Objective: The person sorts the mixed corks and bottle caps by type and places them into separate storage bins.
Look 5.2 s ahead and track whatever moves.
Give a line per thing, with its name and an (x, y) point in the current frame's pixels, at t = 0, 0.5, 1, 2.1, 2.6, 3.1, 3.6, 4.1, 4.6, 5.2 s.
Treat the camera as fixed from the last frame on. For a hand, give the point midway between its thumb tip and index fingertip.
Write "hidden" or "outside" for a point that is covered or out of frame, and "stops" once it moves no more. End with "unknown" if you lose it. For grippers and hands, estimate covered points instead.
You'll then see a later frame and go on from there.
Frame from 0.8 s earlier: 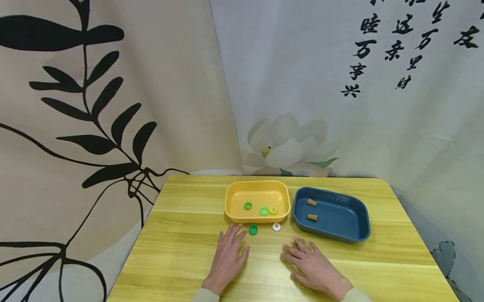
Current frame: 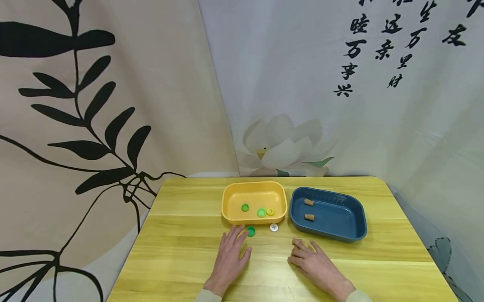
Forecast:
brown cork: hidden hidden (316, 243) (327, 210) (322, 204) (317, 206) (317, 210) (317, 214) stops
left hand: (246, 240) (259, 237) (281, 234) (296, 227) (296, 229) (296, 229) (295, 229) (294, 229) (278, 233) (261, 237)
right hand: (287, 264) (296, 254) (309, 240) (320, 210) (314, 203) (310, 204) (311, 206) (315, 216) (305, 234) (287, 254)

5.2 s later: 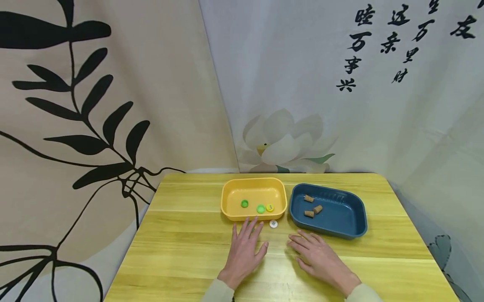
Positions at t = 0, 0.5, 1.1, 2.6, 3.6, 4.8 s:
left hand: (261, 232) (250, 233) (250, 233) (299, 230) (289, 227) (228, 207)
right hand: (287, 250) (288, 255) (291, 253) (327, 211) (314, 219) (290, 240)

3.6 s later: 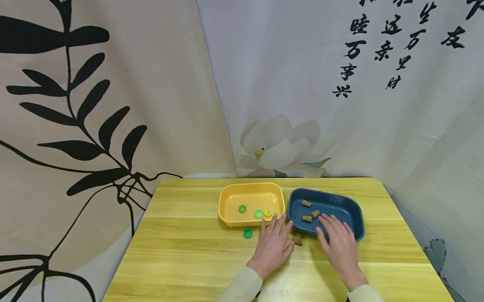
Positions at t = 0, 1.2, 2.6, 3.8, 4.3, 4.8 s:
brown cork: (298, 242) hidden hidden (327, 223) (338, 224) (338, 224)
left hand: (288, 232) (226, 212) (224, 210) (225, 203) unknown
right hand: (312, 223) (288, 244) (292, 245) (322, 218) (291, 232) (267, 240)

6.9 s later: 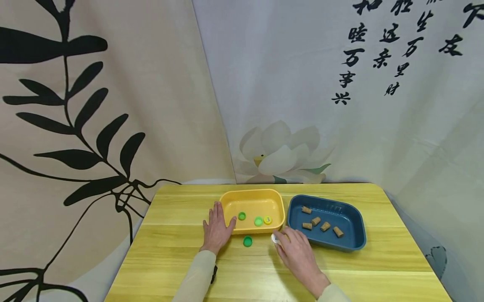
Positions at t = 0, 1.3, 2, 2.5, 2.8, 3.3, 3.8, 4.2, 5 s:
white bottle cap: (275, 238) (264, 209) (264, 212) stops
dark green bottle cap: (247, 242) (247, 242) (247, 242) (247, 242) (247, 242) (249, 240) (254, 250) (258, 258) (259, 263)
right hand: (270, 238) (258, 209) (255, 217) (241, 248) (237, 254) (235, 253) (241, 261) (245, 265) (252, 264)

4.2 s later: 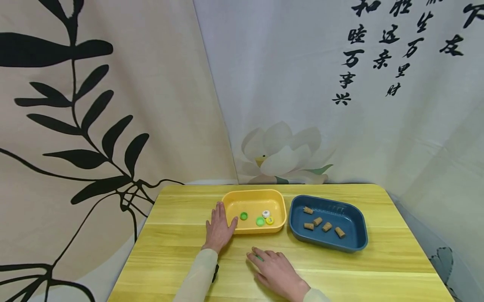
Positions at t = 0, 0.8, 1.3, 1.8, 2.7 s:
dark green bottle cap: (259, 258) (260, 263) (261, 260) (266, 243) (273, 212)
right hand: (246, 264) (253, 263) (253, 260) (259, 243) (267, 211)

